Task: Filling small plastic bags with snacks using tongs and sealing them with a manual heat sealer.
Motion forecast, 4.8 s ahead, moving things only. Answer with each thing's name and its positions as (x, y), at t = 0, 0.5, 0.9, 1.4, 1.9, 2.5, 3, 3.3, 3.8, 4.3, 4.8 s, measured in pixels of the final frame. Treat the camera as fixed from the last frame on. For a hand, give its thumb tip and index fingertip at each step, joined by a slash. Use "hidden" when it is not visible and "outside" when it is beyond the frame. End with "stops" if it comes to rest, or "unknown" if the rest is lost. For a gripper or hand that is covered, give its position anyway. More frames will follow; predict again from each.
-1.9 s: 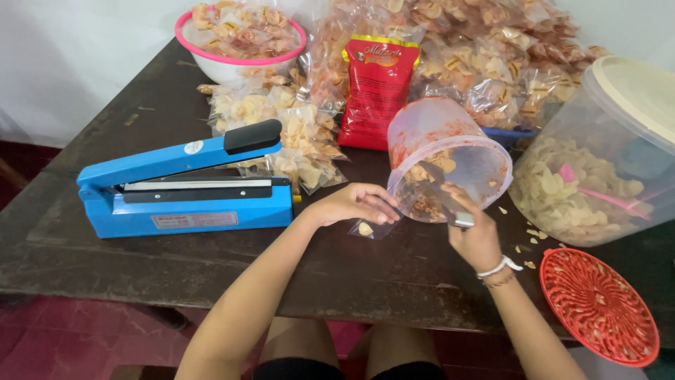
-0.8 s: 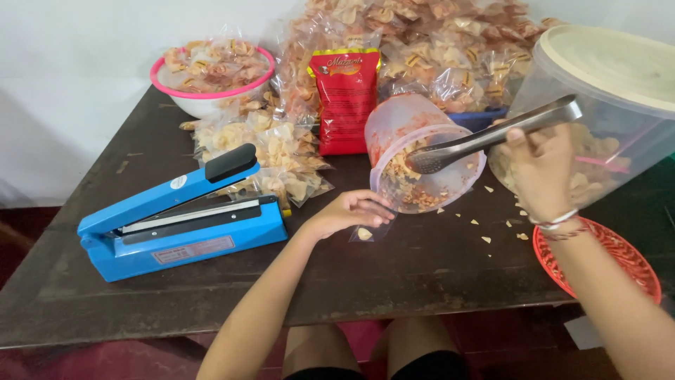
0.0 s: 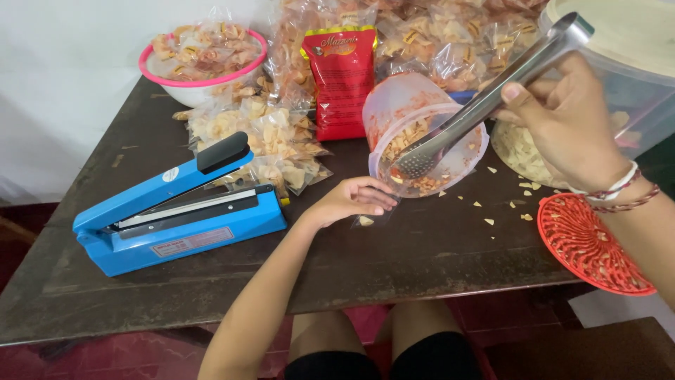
metal tongs: (490, 97) (484, 97) (499, 122) (443, 163) (464, 133) (528, 95) (506, 90) (518, 90) (444, 149) (440, 140) (434, 134)
small clear plastic snack bag: (372, 212) (377, 211) (369, 203) (365, 200) (365, 204) (369, 208) (371, 208) (371, 205) (369, 201) stops
left hand: (381, 213)/(392, 192) (384, 211)/(394, 194) (373, 194)/(384, 181) (372, 192)/(381, 178) (373, 198)/(381, 182) (377, 205)/(386, 188) (380, 206)/(388, 187) (378, 203)/(386, 184) (375, 199)/(381, 178) stops
right hand: (506, 92)/(520, 67) (493, 88)/(512, 58) (501, 128)/(500, 136) (455, 169)/(446, 153) (470, 138)/(474, 132) (555, 80)/(555, 93) (510, 93)/(539, 64) (520, 102)/(531, 78) (459, 159)/(450, 142) (449, 151)/(449, 135) (443, 142)/(448, 130)

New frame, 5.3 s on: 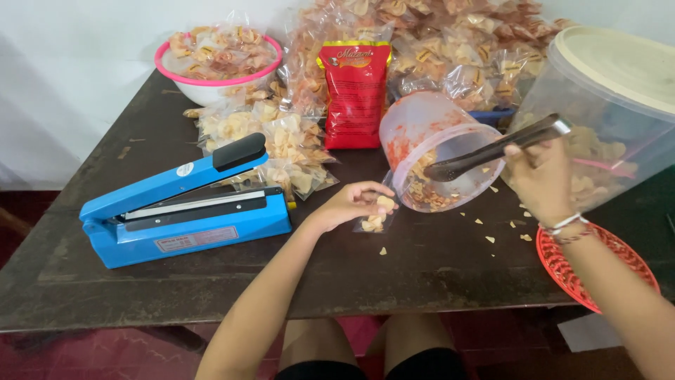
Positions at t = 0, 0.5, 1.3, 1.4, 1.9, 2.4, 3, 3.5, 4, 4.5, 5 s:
metal tongs: (496, 150) (543, 117) (530, 174) (525, 203) (530, 212) (542, 116) (500, 112) (493, 115) (534, 112) (425, 209) (429, 198)
small clear plastic snack bag: (377, 212) (380, 215) (383, 214) (383, 215) (385, 218) (388, 219) (388, 217) (389, 218) (384, 212) (374, 198) (367, 189)
left hand: (385, 211)/(394, 196) (388, 216)/(397, 201) (389, 216)/(397, 197) (390, 218)/(398, 199) (393, 221)/(401, 202) (394, 224)/(404, 206) (393, 223)/(403, 204) (395, 223)/(404, 204) (391, 210)/(399, 196) (377, 196)/(383, 180) (368, 189)/(373, 173)
right hand: (504, 143)/(528, 136) (570, 104)/(587, 100) (540, 167)/(560, 155) (531, 194)/(548, 185) (536, 208)/(548, 197) (566, 105)/(586, 86) (511, 107)/(535, 80) (497, 116)/(516, 82) (525, 119)/(527, 115) (439, 225)/(420, 219) (392, 252)/(390, 243)

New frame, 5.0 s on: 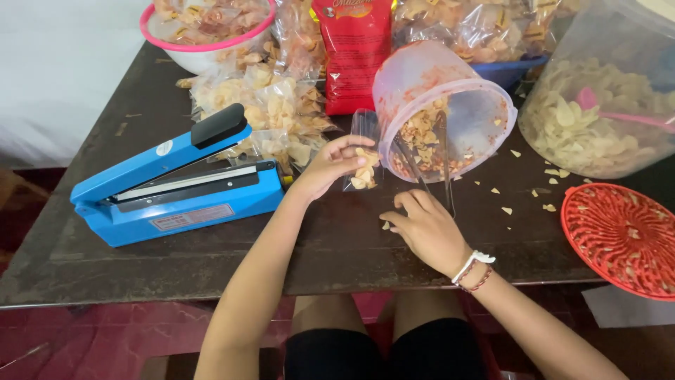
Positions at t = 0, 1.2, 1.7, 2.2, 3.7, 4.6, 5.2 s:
metal tongs: (432, 169) (425, 167) (433, 144) (451, 132) (586, 63) (449, 126) (530, 119)
small clear plastic snack bag: (364, 160) (356, 148) (335, 132) (342, 133) (385, 163) (375, 162) (380, 167)
left hand: (364, 161)/(371, 143) (355, 143)/(364, 128) (343, 134)/(330, 112) (354, 143)/(343, 116) (396, 184)/(389, 144) (390, 180)/(381, 139) (395, 186)/(390, 146)
right hand: (393, 227)/(391, 218) (441, 194)/(423, 190) (417, 148)/(430, 124) (434, 132)/(444, 117) (604, 47)/(591, 40) (440, 126)/(455, 122) (578, 107)/(562, 108)

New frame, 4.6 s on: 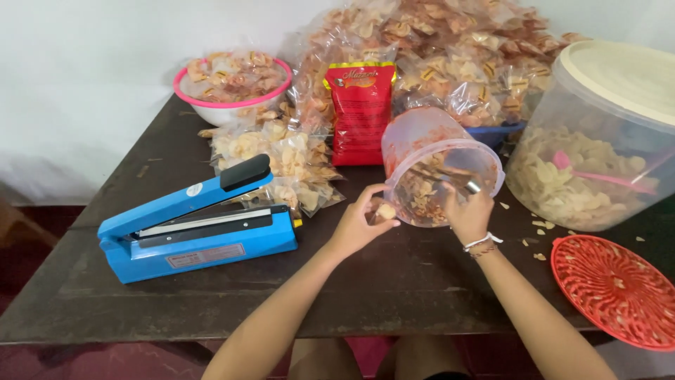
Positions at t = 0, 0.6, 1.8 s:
metal tongs: (448, 179) (518, 176) (484, 201)
right hand: (440, 179)/(453, 176) (556, 168)/(544, 168) (481, 207)/(484, 184)

